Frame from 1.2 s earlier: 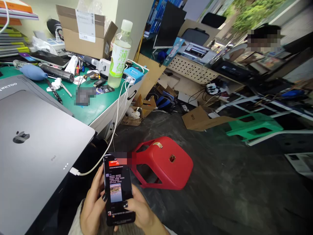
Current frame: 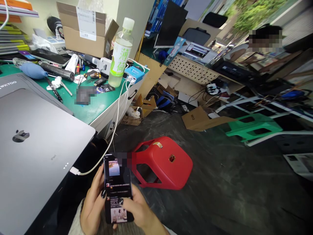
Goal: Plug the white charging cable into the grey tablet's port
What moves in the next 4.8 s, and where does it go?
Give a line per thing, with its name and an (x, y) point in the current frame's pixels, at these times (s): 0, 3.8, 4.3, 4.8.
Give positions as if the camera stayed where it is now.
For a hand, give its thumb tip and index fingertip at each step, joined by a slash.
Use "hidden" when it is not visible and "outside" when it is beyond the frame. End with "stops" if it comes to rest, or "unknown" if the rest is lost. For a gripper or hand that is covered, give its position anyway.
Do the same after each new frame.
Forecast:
grey Apple tablet: (30, 155) (30, 155) (21, 152) (20, 149)

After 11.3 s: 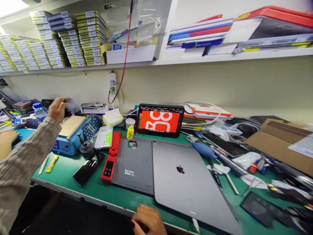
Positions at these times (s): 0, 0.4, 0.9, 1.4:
left hand: (66, 102)/(71, 102) outside outside outside

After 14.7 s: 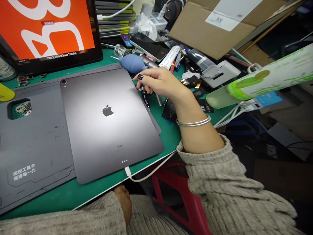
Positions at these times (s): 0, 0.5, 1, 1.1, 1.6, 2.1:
right hand: (137, 79)/(136, 85) (138, 79)/(136, 86) (140, 77)/(135, 83) (137, 75)/(132, 78) (264, 94)/(233, 94) unknown

